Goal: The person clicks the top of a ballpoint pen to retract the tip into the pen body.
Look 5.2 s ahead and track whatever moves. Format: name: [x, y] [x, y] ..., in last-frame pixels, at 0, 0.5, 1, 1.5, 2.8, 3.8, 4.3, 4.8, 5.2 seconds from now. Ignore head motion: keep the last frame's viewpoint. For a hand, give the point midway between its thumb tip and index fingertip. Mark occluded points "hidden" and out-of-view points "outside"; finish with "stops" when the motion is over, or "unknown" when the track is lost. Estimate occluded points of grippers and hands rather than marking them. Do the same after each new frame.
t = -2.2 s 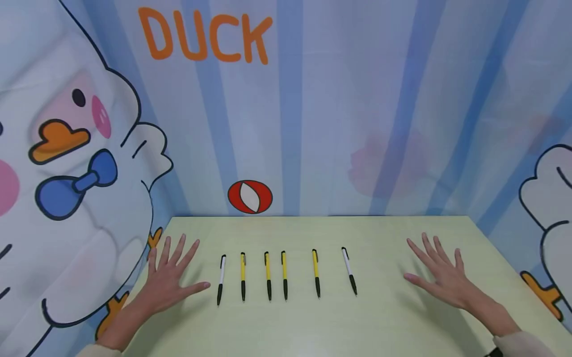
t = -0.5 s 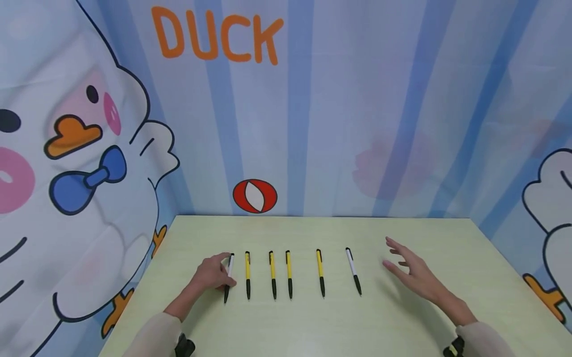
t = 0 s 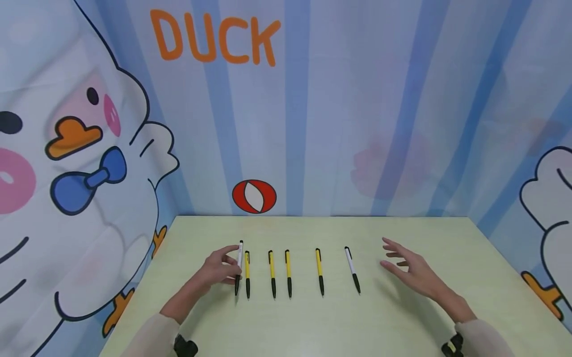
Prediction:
white ballpoint pen with black grip: [239, 268] [269, 259] [307, 262] [316, 265] [282, 259] [227, 271] [229, 274] [239, 263] [239, 263]
left hand: [244, 253] [271, 242] [305, 245] [312, 248] [277, 243] [229, 259] [229, 261] [253, 258] [256, 261]
right hand: [373, 244] [355, 239] [319, 242] [313, 250] [334, 243] [362, 256] [360, 261] stops

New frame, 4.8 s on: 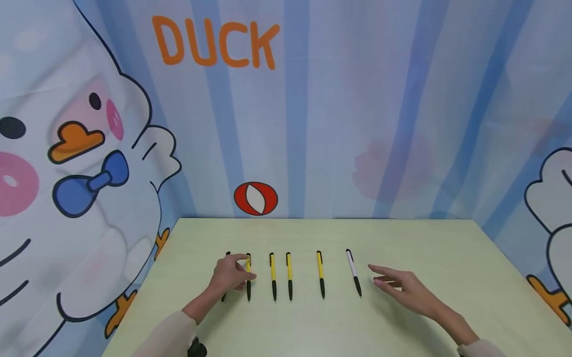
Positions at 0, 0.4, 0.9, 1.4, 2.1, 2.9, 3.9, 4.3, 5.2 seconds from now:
yellow ballpoint pen with black grip: [248, 277] [253, 277] [265, 267] [300, 269] [322, 283] [319, 285] [279, 284] [258, 278] [247, 279]
left hand: [254, 260] [256, 263] [265, 253] [290, 252] [311, 261] [309, 262] [272, 260] [257, 260] [254, 265]
right hand: [364, 266] [364, 265] [357, 260] [334, 251] [311, 258] [309, 261] [339, 257] [340, 256] [352, 259]

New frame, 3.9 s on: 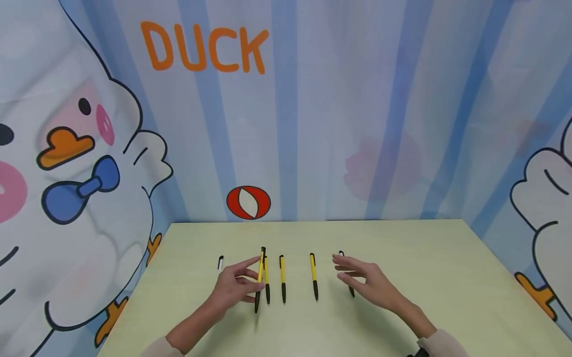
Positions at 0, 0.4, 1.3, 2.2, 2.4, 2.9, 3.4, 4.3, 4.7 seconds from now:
yellow ballpoint pen with black grip: [260, 280] [242, 276] [233, 278] [233, 266] stops
yellow ballpoint pen with black grip: [267, 280] [267, 280] [267, 280] [265, 277] [266, 276] [270, 272] [289, 274] [306, 279] [305, 277]
left hand: [265, 263] [251, 263] [247, 269] [273, 265] [273, 265] [275, 259] [292, 259] [307, 263] [307, 261]
right hand: [331, 258] [333, 257] [345, 261] [353, 263] [353, 263] [351, 262] [335, 257] [306, 263] [305, 261]

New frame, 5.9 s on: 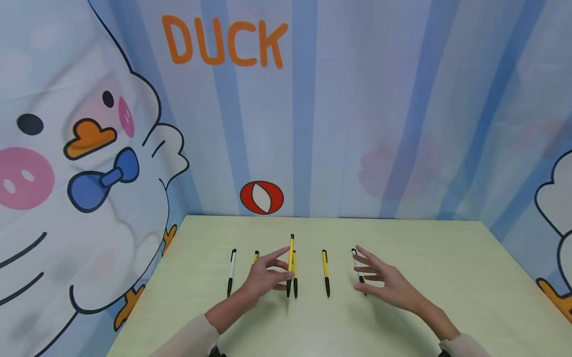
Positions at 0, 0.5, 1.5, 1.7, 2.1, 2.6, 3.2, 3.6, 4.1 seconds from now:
yellow ballpoint pen with black grip: [290, 266] [277, 269] [278, 258] stops
yellow ballpoint pen with black grip: [295, 274] [295, 274] [295, 274] [295, 274] [306, 267] [307, 271] [305, 278] [320, 285] [314, 280]
left hand: [291, 254] [279, 259] [290, 256] [297, 256] [301, 258] [301, 258] [301, 255] [309, 254] [313, 254]
right hand: [348, 257] [361, 257] [372, 252] [372, 252] [370, 253] [367, 254] [360, 255] [347, 253] [324, 257]

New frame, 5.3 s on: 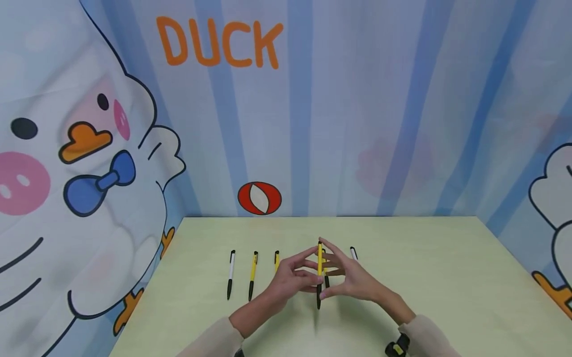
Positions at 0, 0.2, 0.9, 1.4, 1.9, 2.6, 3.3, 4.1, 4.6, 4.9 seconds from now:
yellow ballpoint pen with black grip: [319, 275] [318, 277] [308, 277] [305, 280] [300, 274] [302, 273] [305, 291] stops
left hand: [317, 254] [316, 256] [308, 259] [306, 261] [300, 256] [302, 257] [305, 250] [326, 261] stops
right hand: [316, 258] [314, 260] [329, 247] [341, 253] [350, 250] [356, 254] [360, 258] [365, 260] stops

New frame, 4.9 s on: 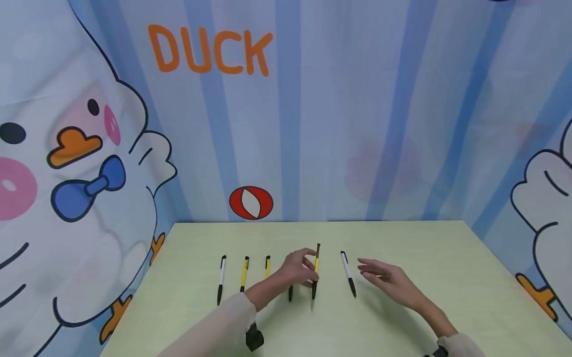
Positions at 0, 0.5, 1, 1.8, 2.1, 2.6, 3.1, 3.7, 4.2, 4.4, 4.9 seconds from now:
right hand: [354, 260] [344, 256] [329, 254] [311, 263] [308, 265] [308, 264] [317, 258] [343, 257] [356, 256] [359, 257] [362, 258]

